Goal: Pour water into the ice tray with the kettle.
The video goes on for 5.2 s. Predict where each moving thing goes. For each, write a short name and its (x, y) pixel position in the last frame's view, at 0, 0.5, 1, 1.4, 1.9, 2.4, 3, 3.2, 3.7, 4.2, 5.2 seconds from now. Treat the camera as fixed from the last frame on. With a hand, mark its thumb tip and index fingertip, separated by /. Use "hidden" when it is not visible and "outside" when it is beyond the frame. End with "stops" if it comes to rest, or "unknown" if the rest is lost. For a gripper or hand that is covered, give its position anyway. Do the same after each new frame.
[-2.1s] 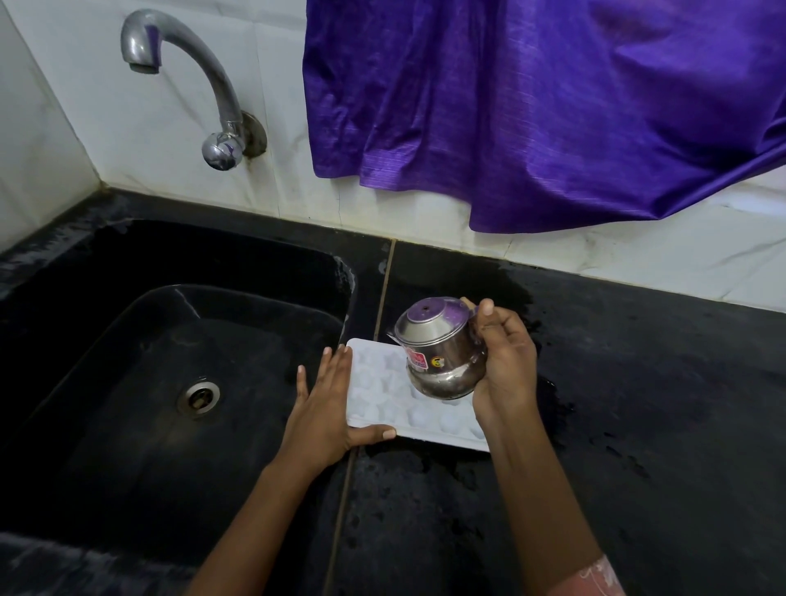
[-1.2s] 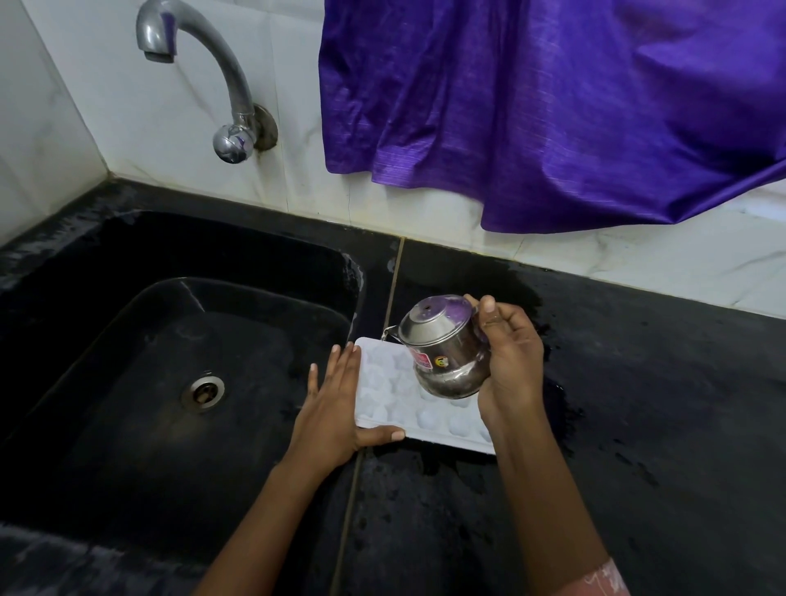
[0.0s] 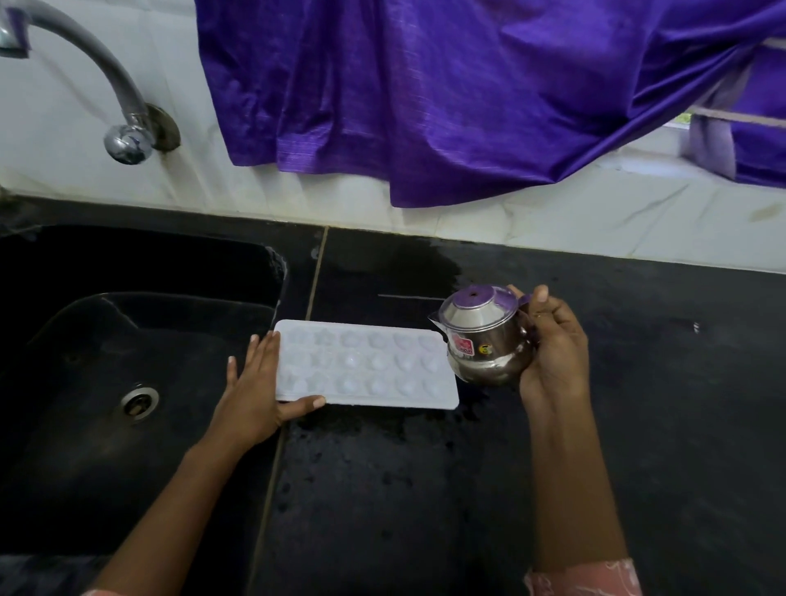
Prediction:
small steel kettle with purple lid: (485, 337) (503, 353) (507, 353) (508, 350) (505, 352) (481, 348) (476, 347) (474, 345) (471, 348) (462, 342) (440, 342)
right hand: (536, 288)/(524, 298) (546, 303)/(544, 319) (551, 303)/(550, 318) (553, 302)/(553, 315) (552, 303)/(547, 316) (526, 298)/(520, 309) (513, 293)/(513, 303) (512, 292)/(512, 302) (507, 294)/(508, 306) (512, 292)/(504, 302) (471, 288)/(472, 298)

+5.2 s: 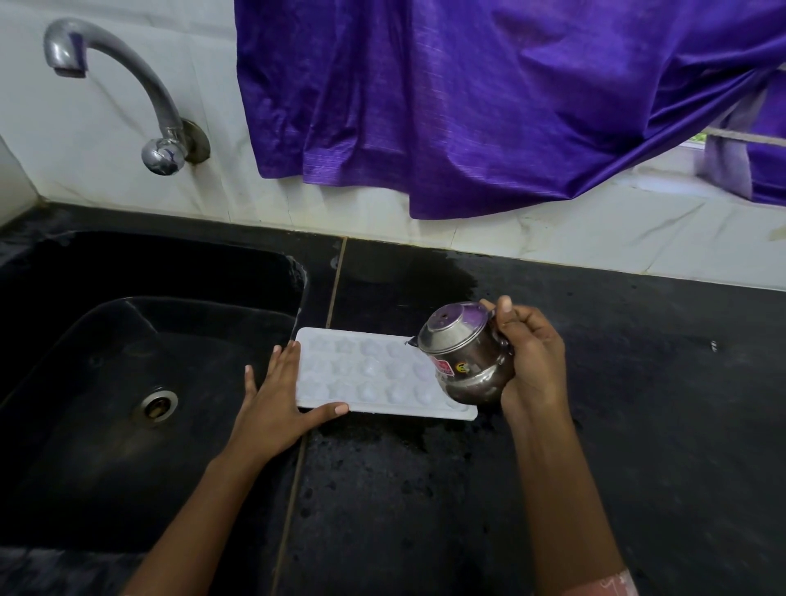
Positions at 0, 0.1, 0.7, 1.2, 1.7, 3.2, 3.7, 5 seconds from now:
small steel kettle with purple lid: (464, 354) (464, 353) (459, 356) (441, 351) (438, 346) (404, 344) (405, 335) (370, 333)
right hand: (495, 301)/(496, 311) (496, 300)/(496, 311) (500, 308)/(498, 321) (470, 300)/(471, 308) (464, 294)/(463, 304) (426, 289)/(424, 300) (429, 280)/(426, 291) (389, 277)/(389, 291)

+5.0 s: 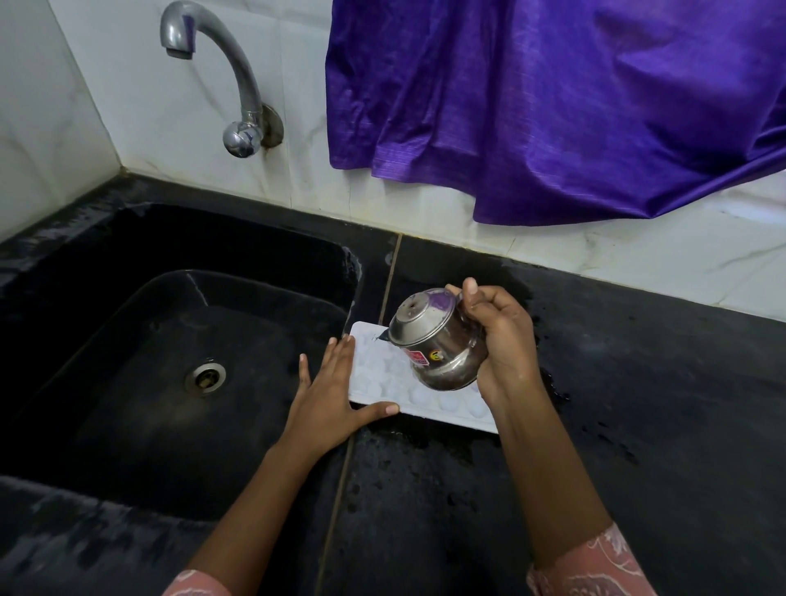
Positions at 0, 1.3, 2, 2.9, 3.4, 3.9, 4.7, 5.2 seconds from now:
small steel kettle with purple lid: (437, 339) (557, 383) (612, 425) (610, 420) (591, 415) (577, 409) (578, 403) (560, 401)
right hand: (462, 284)/(462, 298) (624, 344)/(612, 354) (662, 378)/(664, 396) (655, 373)/(651, 383) (648, 369)/(645, 388) (617, 361)/(619, 374) (617, 355)/(618, 371) (607, 351)/(607, 365)

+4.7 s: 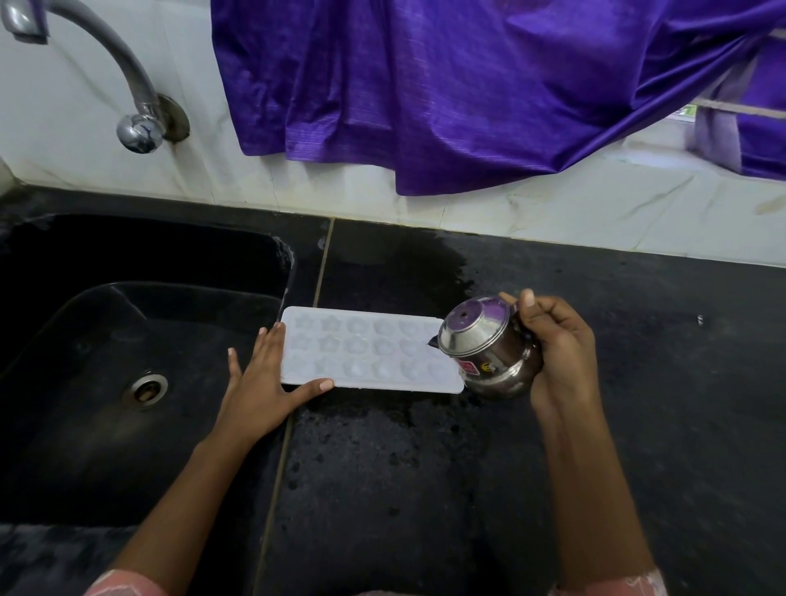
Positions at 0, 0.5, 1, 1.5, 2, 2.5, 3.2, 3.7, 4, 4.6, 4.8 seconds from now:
small steel kettle with purple lid: (489, 347) (473, 347) (457, 343) (458, 339) (448, 341) (426, 337) (424, 329) (418, 335) (407, 332) (389, 326) (390, 322)
right hand: (518, 297)/(519, 310) (510, 294)/(509, 307) (483, 292)/(485, 306) (481, 287)/(483, 300) (481, 284)/(479, 300) (445, 282)/(448, 295) (442, 273)/(447, 287) (446, 284)/(446, 295) (430, 278)/(429, 292) (404, 269)/(407, 283) (403, 265)/(405, 278)

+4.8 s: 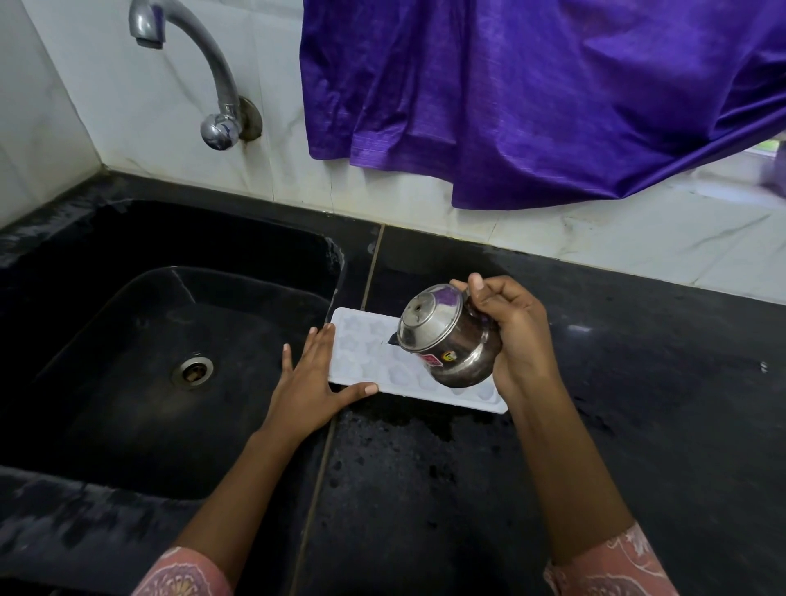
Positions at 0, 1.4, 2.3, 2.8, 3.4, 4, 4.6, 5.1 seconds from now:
small steel kettle with purple lid: (448, 335) (414, 331) (415, 334) (427, 330) (428, 280) (424, 278) stops
left hand: (376, 386)/(331, 318) (375, 384)/(331, 319) (376, 385)/(331, 318) (402, 347)/(379, 298) (420, 287)/(414, 254) (412, 286)/(404, 255) (415, 303)/(380, 263) (376, 389)/(334, 303)
right hand: (467, 281)/(469, 293) (431, 276)/(433, 290) (440, 283)/(444, 297) (484, 288)/(469, 299) (478, 252)/(462, 255) (461, 263)/(455, 249) (476, 284)/(493, 267) (450, 411)/(506, 341)

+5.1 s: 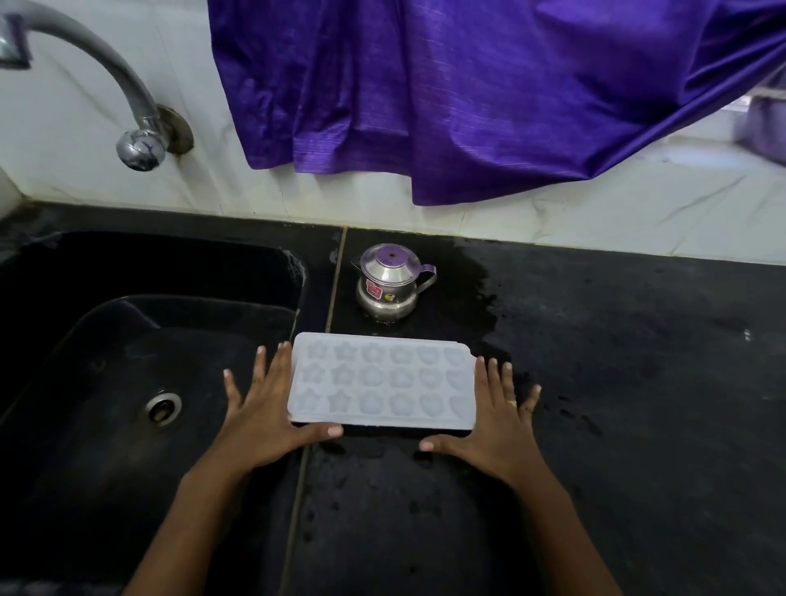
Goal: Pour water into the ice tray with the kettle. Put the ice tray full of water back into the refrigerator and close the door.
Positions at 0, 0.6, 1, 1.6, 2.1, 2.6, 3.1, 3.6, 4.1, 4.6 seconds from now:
white plastic ice tray: (383, 381) (369, 384) (310, 430) outside outside hidden hidden hidden hidden hidden
left hand: (342, 429)/(292, 331) (329, 453)/(283, 347) (249, 548)/(178, 411) outside unknown
right hand: (424, 444)/(482, 348) (410, 445)/(458, 344) (363, 510)/(406, 364) outside/(208, 550) outside unknown

